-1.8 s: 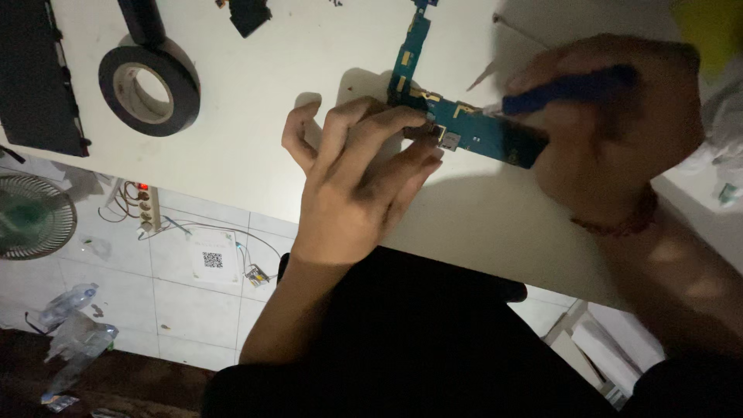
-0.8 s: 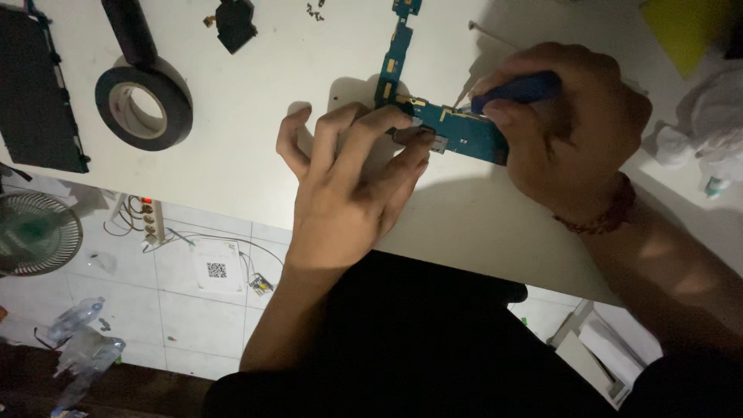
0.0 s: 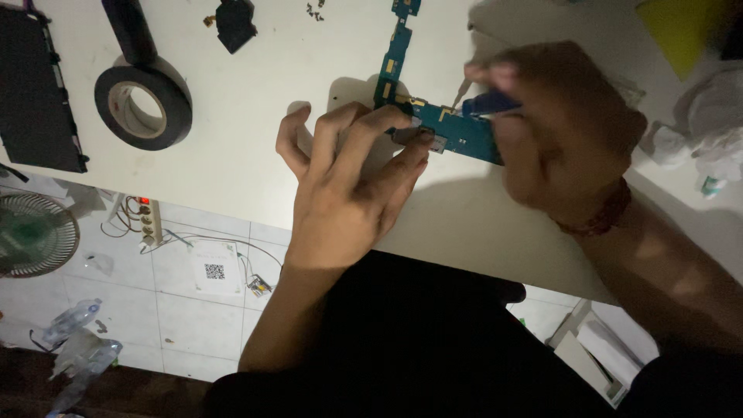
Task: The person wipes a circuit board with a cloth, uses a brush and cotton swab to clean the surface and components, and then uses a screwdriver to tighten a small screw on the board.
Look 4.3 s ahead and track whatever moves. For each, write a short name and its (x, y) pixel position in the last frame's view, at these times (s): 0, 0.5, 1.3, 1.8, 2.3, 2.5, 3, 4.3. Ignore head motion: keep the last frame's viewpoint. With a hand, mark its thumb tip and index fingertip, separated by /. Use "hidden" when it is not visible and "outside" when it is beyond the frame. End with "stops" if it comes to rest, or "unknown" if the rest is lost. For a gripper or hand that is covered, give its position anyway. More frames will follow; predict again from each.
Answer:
blue-handled screwdriver: (488, 104) (475, 110) (475, 108) (477, 102) (480, 97) (477, 102) (473, 107) (480, 107)
left hand: (423, 166)/(430, 147) (426, 173)/(427, 145) (428, 179)/(428, 163) (427, 176)/(424, 160) (424, 175)/(421, 156) stops
right hand: (499, 101)/(498, 74) (480, 111)/(488, 90) (479, 118)/(492, 91) (488, 108)/(502, 80) (478, 103)/(504, 76) (468, 108)/(488, 97) (461, 120)/(484, 100) (467, 107)/(495, 96)

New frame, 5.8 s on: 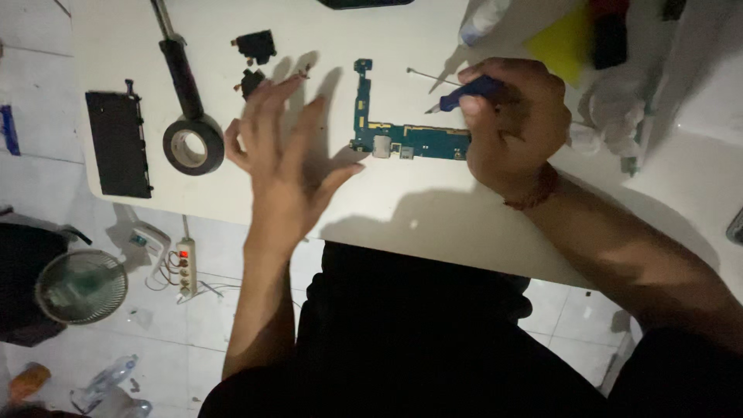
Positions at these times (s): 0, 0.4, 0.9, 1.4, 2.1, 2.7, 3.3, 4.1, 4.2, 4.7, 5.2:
blue-handled screwdriver: (467, 94) (431, 100) (368, 136) (362, 138) (372, 161) (373, 161) (388, 144) (469, 143) (472, 135) (495, 132) (486, 140)
teal circuit board: (425, 139) (425, 139) (425, 139) (425, 139) (425, 139) (425, 139) (425, 139) (425, 139) (425, 139) (422, 163) (409, 173)
tiny dark screw: (325, 124) (325, 124) (325, 124) (325, 124) (331, 152) (332, 152) hidden hidden hidden hidden hidden
left hand: (367, 175)/(328, 106) (332, 162)/(291, 122) (327, 159)/(300, 124) (328, 159)/(304, 124) (320, 155)/(312, 140) (323, 158)/(315, 143) (333, 169)/(312, 139) (373, 186)/(337, 131) (385, 187)/(360, 132) (410, 198)/(394, 162) (398, 221)/(374, 168)
right hand: (468, 98)/(496, 71) (440, 101)/(446, 78) (380, 149)/(377, 127) (375, 152)/(374, 131) (383, 170)/(384, 152) (382, 170)/(385, 151) (392, 148)/(401, 126) (478, 146)/(489, 116) (476, 137)/(492, 108) (515, 141)/(544, 104) (500, 152)/(527, 118)

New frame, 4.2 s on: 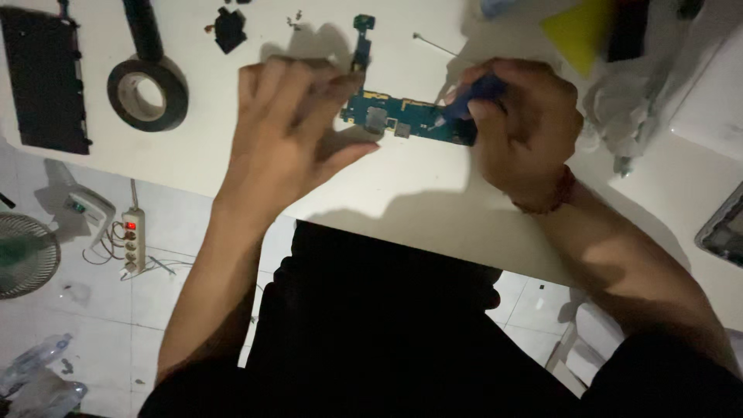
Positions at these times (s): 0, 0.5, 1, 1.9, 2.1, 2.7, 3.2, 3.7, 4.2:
blue-handled screwdriver: (468, 100) (496, 96) (485, 104) (417, 137) (416, 136) (417, 136) (412, 139) (407, 154) (412, 155)
teal circuit board: (419, 117) (407, 131) (391, 142) (388, 142) (389, 142) (389, 142) (389, 143) (396, 161) (397, 153)
left hand: (366, 154)/(342, 86) (393, 169)/(378, 127) (378, 194)/(354, 133) (374, 191)/(356, 119) (373, 194)/(356, 114) (370, 198)/(352, 110) (371, 196)/(350, 116) (374, 197)/(353, 116) (368, 197)/(341, 117)
right hand: (471, 103)/(493, 69) (517, 107)/(555, 66) (497, 121)/(535, 80) (421, 145)/(425, 109) (417, 148)/(428, 114) (417, 148)/(422, 114) (416, 155)/(419, 120) (404, 158)/(399, 130) (407, 169)/(417, 157)

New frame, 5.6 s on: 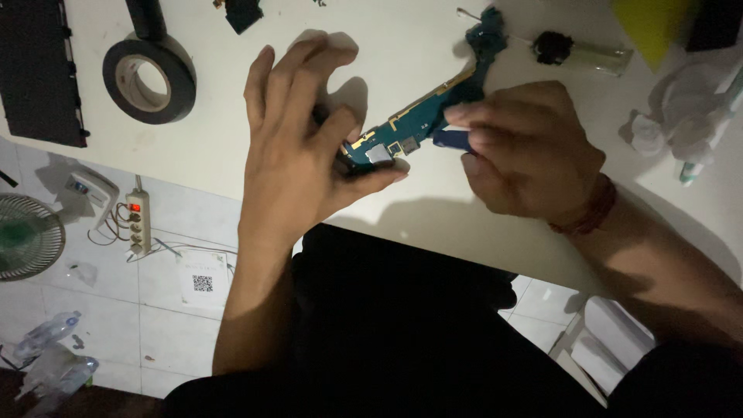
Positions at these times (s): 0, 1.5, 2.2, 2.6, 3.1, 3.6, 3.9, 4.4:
blue-handled screwdriver: (452, 138) (440, 138) (438, 142) (435, 142) (436, 142) (436, 140) (434, 139) (434, 134)
left hand: (400, 177)/(348, 140) (404, 180)/(354, 141) (407, 181)/(360, 125) stops
right hand: (457, 153)/(467, 139) (448, 139)/(442, 133) (435, 157)/(448, 150) (437, 153)/(445, 149) (434, 154)/(451, 142) (435, 153)/(453, 139) (440, 144)/(446, 133) (446, 142)/(448, 128)

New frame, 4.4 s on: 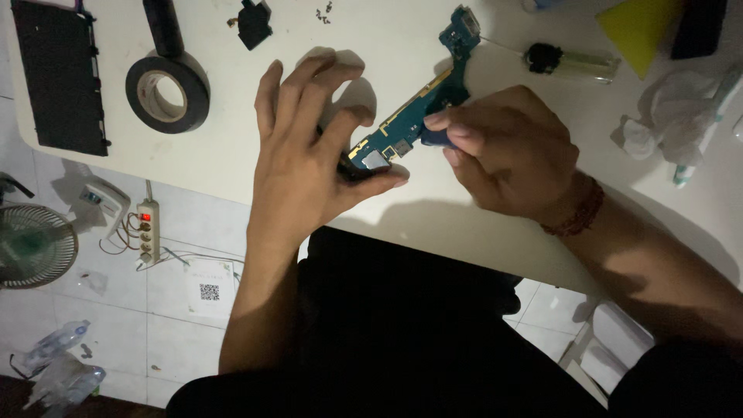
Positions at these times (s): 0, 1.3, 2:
blue-handled screwdriver: (435, 137) (456, 135) (461, 136)
right hand: (448, 145)/(449, 131) (446, 146)/(469, 114) (449, 151)/(482, 109)

